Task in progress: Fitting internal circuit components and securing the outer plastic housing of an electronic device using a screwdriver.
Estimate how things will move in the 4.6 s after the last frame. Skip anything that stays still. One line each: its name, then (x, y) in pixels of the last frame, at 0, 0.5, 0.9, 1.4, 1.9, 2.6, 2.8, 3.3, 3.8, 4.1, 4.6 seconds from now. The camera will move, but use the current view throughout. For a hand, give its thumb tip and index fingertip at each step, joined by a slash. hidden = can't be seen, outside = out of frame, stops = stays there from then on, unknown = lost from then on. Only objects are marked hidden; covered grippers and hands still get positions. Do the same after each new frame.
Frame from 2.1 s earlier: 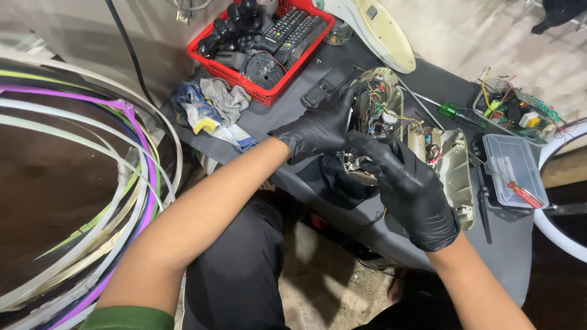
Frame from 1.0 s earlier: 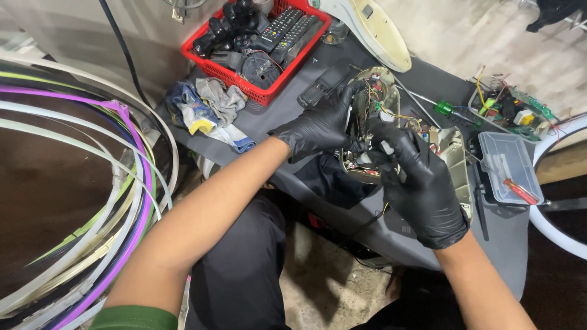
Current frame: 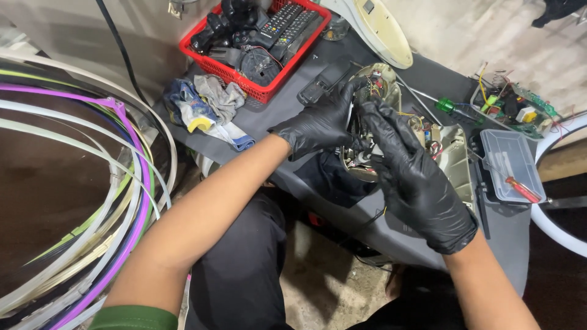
black screwdriver with white and silver collar: (378, 151) (385, 156) (390, 157) (383, 150) (381, 151) (387, 146) (389, 153) (386, 147) (386, 147) (391, 144) (383, 130)
left hand: (362, 148)/(365, 79) (366, 144)/(368, 83) (365, 144)/(367, 83) (367, 144)/(371, 81) (366, 144)/(368, 82) (371, 146)/(367, 83) (358, 146)/(363, 79) (372, 145)/(368, 82) (383, 170)/(388, 145) (381, 155)/(386, 145) (374, 146)/(372, 140)
right hand: (385, 163)/(370, 125) (368, 154)/(370, 134) (373, 158)/(368, 139) (362, 148)/(369, 121) (368, 149)/(366, 143) (380, 151)/(377, 115) (395, 157)/(376, 139) (386, 151)/(375, 132) (381, 153)/(375, 125) (378, 160)/(407, 110) (359, 183)/(355, 153)

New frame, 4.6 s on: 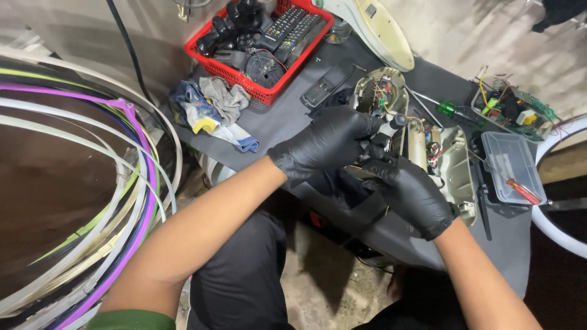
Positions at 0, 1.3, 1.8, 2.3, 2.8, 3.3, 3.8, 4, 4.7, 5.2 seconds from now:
black screwdriver with white and silver collar: (387, 131) (389, 137) (389, 146) (390, 159) (385, 170) (397, 174) (390, 189) (389, 191) (388, 199) (390, 199)
left hand: (378, 147)/(376, 142) (364, 155)/(379, 162) (361, 100)/(354, 86) (370, 79)/(375, 77) (360, 82)/(368, 82) (358, 77)/(368, 80) (369, 74)/(368, 73) (360, 74)/(358, 75) (356, 78)/(354, 73) (353, 80)/(353, 73)
right hand: (362, 184)/(359, 154) (396, 151)/(387, 119) (396, 155)/(376, 121) (389, 162)/(397, 158) (391, 174)/(385, 168) (405, 178)/(394, 173) (402, 197)/(398, 190) (394, 202)/(393, 190) (390, 208)/(396, 202) (394, 209)/(393, 182)

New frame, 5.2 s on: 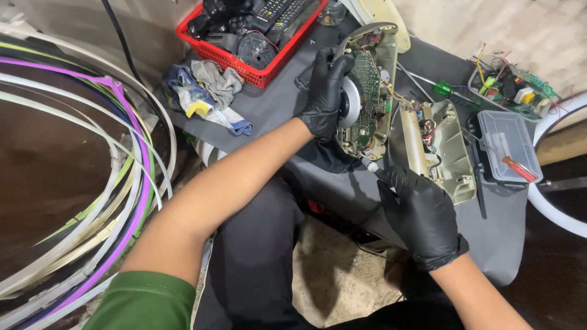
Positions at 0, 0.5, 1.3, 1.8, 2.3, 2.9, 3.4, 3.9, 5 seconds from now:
black screwdriver with white and silver collar: (381, 175) (390, 177) (388, 172) (377, 174) (371, 177) (370, 174) (370, 178) stops
left hand: (343, 56)/(344, 50) (345, 58)/(345, 55) (346, 57)/(347, 52) (346, 57)/(337, 40) (347, 57)/(336, 42) (344, 59)/(344, 57) (341, 60)/(346, 56) (340, 62)/(343, 60) (339, 60)/(331, 43)
right hand: (385, 185)/(383, 158) (388, 182)/(396, 185) (388, 174)/(392, 182) (379, 181)/(377, 167) (379, 188)/(384, 171) (392, 190)/(374, 164) (369, 185)/(379, 195) (378, 193)/(373, 182) (369, 186)/(364, 182)

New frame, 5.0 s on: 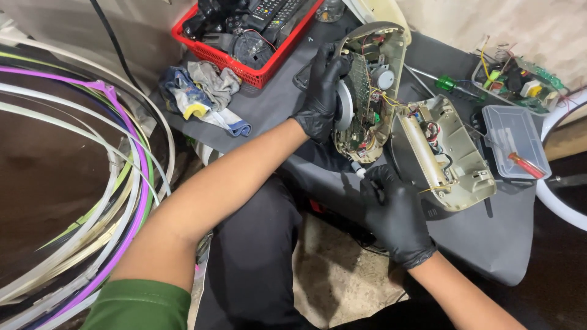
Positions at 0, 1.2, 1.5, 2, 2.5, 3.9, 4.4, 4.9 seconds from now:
black screwdriver with white and silver collar: (365, 177) (361, 176) (363, 178) (355, 178) stops
left hand: (337, 57)/(328, 40) (337, 61)/(341, 57) (338, 61)/(344, 47) (340, 64)/(346, 50) (351, 69)/(358, 44) (340, 64)/(346, 56) (344, 65)/(350, 62) (340, 61)/(347, 52)
right hand: (369, 186)/(363, 182) (384, 189)/(374, 187) (362, 186)/(369, 190) (366, 197)/(360, 179) (354, 186)/(352, 185) (356, 184)/(358, 175) (358, 185)/(359, 182) (357, 183)/(361, 191)

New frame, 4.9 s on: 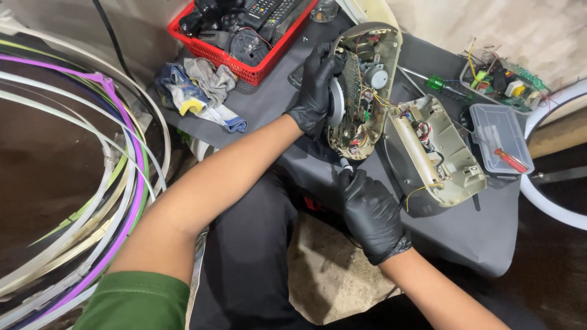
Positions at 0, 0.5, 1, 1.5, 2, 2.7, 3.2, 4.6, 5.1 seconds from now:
left hand: (333, 57)/(340, 49) (338, 55)/(343, 38) (332, 54)/(334, 38) (329, 53)/(329, 35) (325, 56)/(322, 35) (331, 55)/(337, 35) (326, 56)/(326, 35) (332, 56)/(340, 42) (329, 54)/(332, 38)
right hand: (350, 175)/(354, 183) (352, 183)/(345, 164) (361, 188)/(351, 166) (353, 175)/(347, 159) (363, 189)/(346, 161) (348, 169)/(345, 163) (363, 187)/(354, 160) (358, 189)/(354, 174) (351, 187)/(346, 164)

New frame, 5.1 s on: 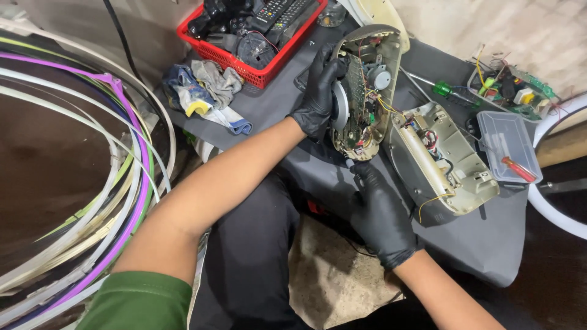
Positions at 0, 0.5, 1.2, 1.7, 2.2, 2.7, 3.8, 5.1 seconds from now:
left hand: (336, 58)/(339, 42) (337, 56)/(335, 35) (338, 63)/(343, 54) (339, 64)/(343, 58) (334, 61)/(343, 45) (340, 61)/(350, 46) (341, 63)/(350, 42) (340, 62)/(349, 49)
right hand: (355, 192)/(351, 168) (348, 186)/(359, 170) (367, 190)/(359, 174) (357, 183)/(356, 172) (351, 182)/(358, 180) (353, 183)/(356, 172) (353, 193)/(353, 182) (352, 192)/(349, 166)

